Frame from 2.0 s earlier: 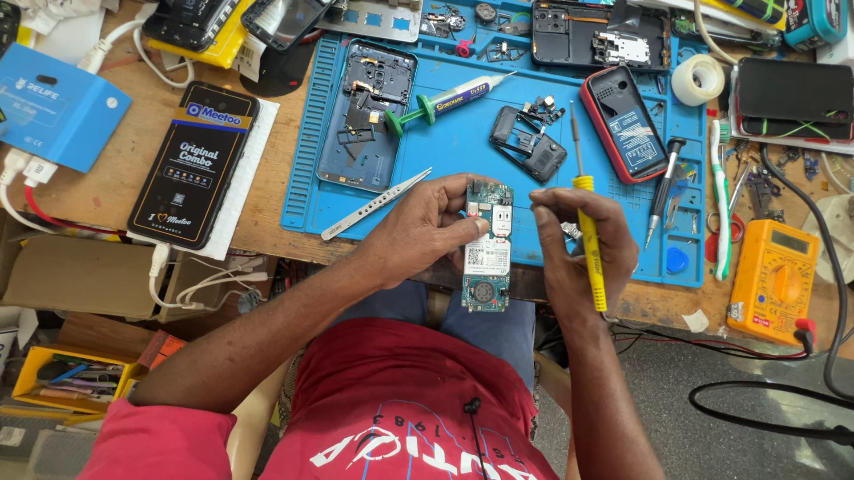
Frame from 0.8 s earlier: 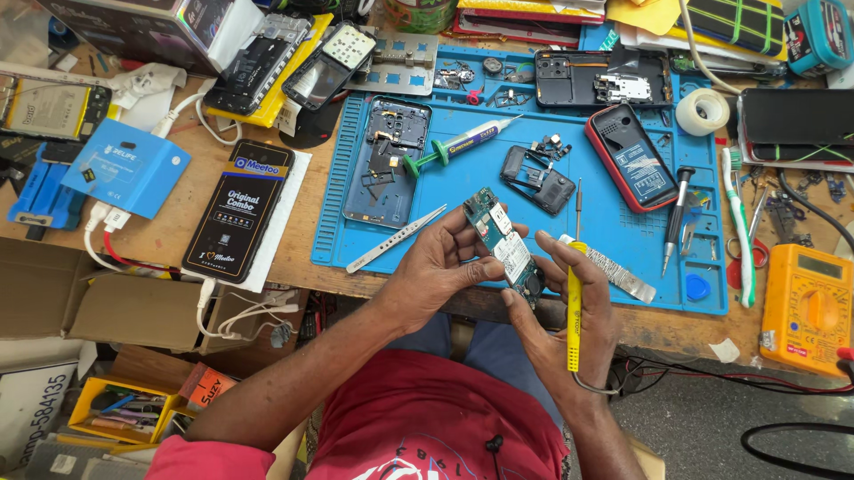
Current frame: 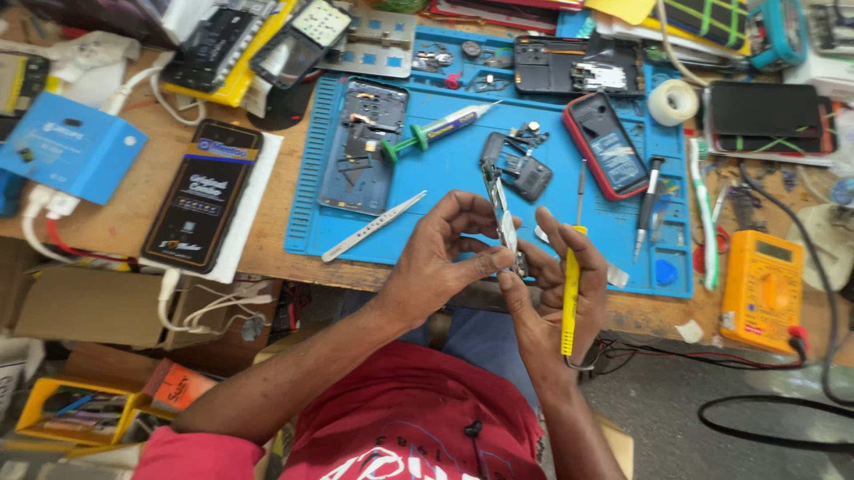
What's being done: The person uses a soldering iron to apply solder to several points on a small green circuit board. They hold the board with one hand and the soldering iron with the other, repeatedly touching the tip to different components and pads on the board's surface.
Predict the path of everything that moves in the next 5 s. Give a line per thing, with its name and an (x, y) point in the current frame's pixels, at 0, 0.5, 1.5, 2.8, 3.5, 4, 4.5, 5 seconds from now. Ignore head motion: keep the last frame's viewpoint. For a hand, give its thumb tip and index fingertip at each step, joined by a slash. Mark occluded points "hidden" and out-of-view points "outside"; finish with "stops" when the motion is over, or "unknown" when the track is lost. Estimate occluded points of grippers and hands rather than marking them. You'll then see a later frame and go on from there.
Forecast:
small green circuit board: (504, 221) (472, 239) (473, 238) (449, 272) stops
yellow soldering iron: (574, 261) (575, 252) (547, 244) (579, 307) (576, 305) (575, 306) (558, 313) (556, 310)
left hand: (508, 257)/(499, 215) (454, 234)/(484, 235) (443, 271)/(450, 208) (424, 297)/(450, 284) (421, 294)/(452, 275) (420, 301)/(452, 282) stops
right hand: (506, 277)/(569, 231) (520, 266)/(545, 224) (494, 277)/(518, 222) (549, 287)/(554, 283) (548, 282)/(550, 275) (545, 284)/(548, 275) (526, 288)/(532, 280) (525, 285)/(528, 280)

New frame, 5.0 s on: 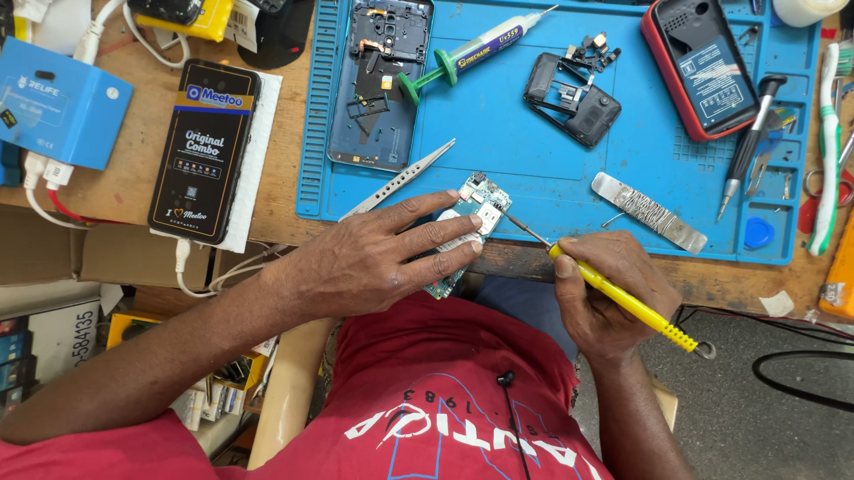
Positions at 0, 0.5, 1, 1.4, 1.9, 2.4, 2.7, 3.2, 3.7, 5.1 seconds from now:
small green circuit board: (466, 235) (466, 235) (465, 235) (465, 235) (466, 236) (464, 237) (471, 248) (483, 255) stops
left hand: (433, 271)/(472, 246) (432, 272)/(472, 249) (428, 274)/(468, 248) (427, 273)/(466, 248) (427, 274)/(466, 247) (430, 274)/(468, 248) (442, 286)/(477, 253) (464, 298)/(493, 261) (463, 295)/(493, 258) (461, 292)/(483, 255)
right hand: (563, 249)/(567, 244) (562, 249)/(568, 245) (564, 249)/(567, 245) (560, 248)/(566, 244) (565, 248)/(568, 244) (566, 253)/(568, 248) (579, 256)/(579, 251) (579, 251)/(579, 247) (575, 246)/(577, 243) (571, 243)/(571, 239)

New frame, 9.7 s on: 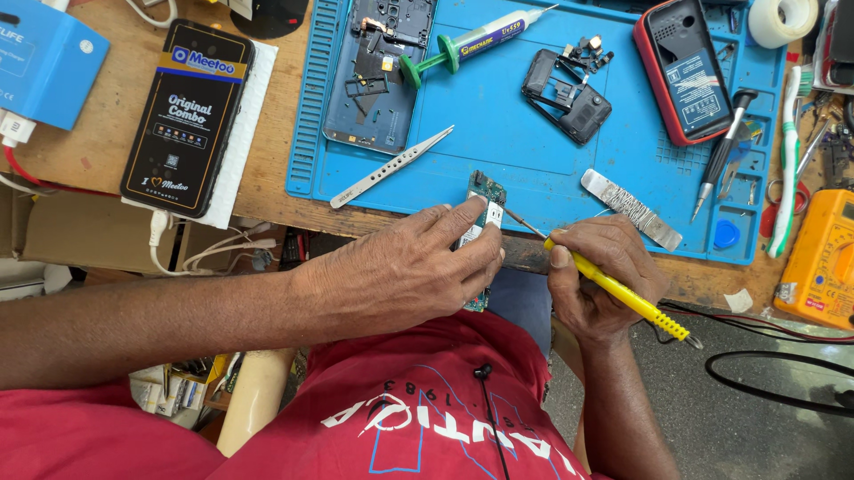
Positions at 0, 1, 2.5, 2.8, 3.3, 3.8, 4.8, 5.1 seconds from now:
small green circuit board: (480, 241) (479, 243) (465, 236) (450, 216) (469, 157) (500, 176) stops
yellow soldering iron: (595, 273) (590, 274) (597, 287) (632, 276) (668, 248) (603, 222) (639, 280) (624, 279)
left hand: (454, 282)/(482, 247) (455, 283)/(479, 249) (437, 278)/(475, 252) (410, 261)/(455, 236) (417, 165)/(432, 136) (480, 199)/(484, 157) (465, 217)/(487, 179) (465, 213)/(485, 179)
right hand: (557, 241)/(560, 237) (551, 239)/(554, 235) (565, 251)/(566, 247) (608, 254)/(609, 245) (636, 220)/(650, 196) (560, 196)/(576, 186) (626, 256)/(636, 227) (601, 257)/(622, 249)

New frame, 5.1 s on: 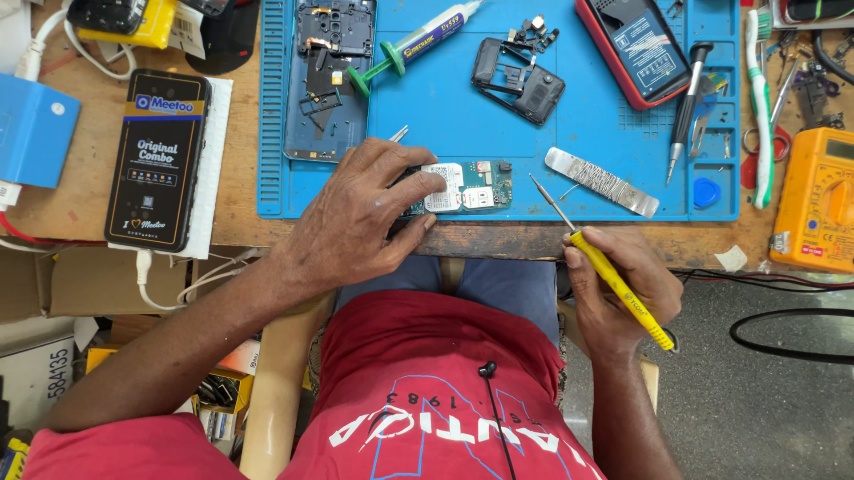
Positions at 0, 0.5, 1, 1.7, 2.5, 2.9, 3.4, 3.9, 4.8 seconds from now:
yellow soldering iron: (599, 261) (607, 265) (632, 212) (607, 218) (607, 221) (601, 224) (602, 225) (598, 222) (598, 241)
left hand: (427, 221)/(437, 186) (424, 229)/(432, 183) (482, 213)/(494, 179) (460, 204)/(481, 159) (450, 208)/(483, 164) (452, 208)/(486, 154) (459, 208)/(472, 176) (447, 208)/(473, 190) (453, 207)/(479, 187)
right hand: (574, 243)/(591, 232) (584, 244)/(597, 227) (592, 203)/(612, 179) (565, 213)/(591, 193) (570, 215)/(588, 198) (564, 219)/(582, 203) (564, 218)/(581, 204) (561, 217)/(577, 201) (585, 243)/(595, 205)

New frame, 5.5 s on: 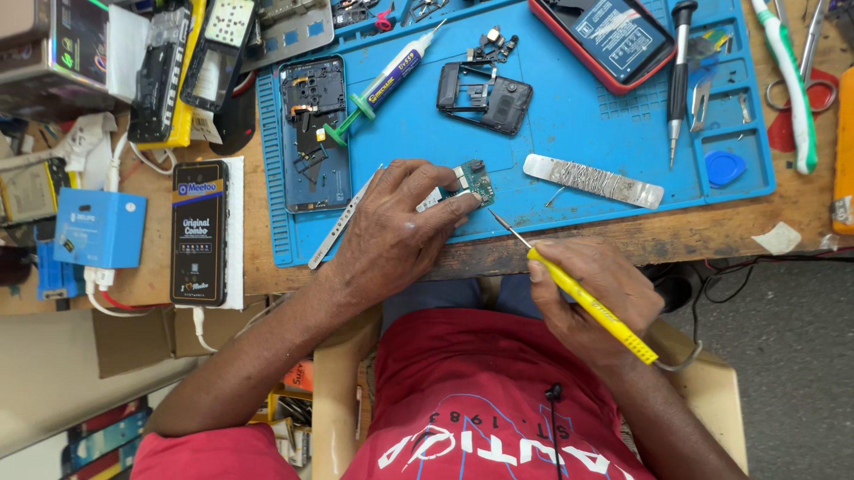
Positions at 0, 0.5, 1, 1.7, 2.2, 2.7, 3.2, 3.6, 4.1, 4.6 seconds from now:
yellow soldering iron: (568, 285) (551, 284) (548, 284) (631, 238) (567, 123) (525, 106) (524, 109) (510, 110) (493, 135) (484, 151)
left hand: (454, 223)/(475, 197) (456, 223)/(477, 199) (458, 222)/(477, 198) (454, 225)/(479, 203) (445, 220)/(466, 208) (446, 221)/(464, 209) (448, 221)/(467, 209) (449, 219)/(466, 207) (440, 220)/(472, 206) (436, 219)/(470, 205)
right hand: (536, 258)/(548, 247) (521, 260)/(530, 242) (520, 259)/(528, 241) (579, 222)/(589, 206) (519, 140)/(527, 151) (490, 125)/(499, 146) (488, 130)/(500, 150) (478, 133)/(493, 143) (472, 178)/(474, 157) (466, 194)/(481, 171)

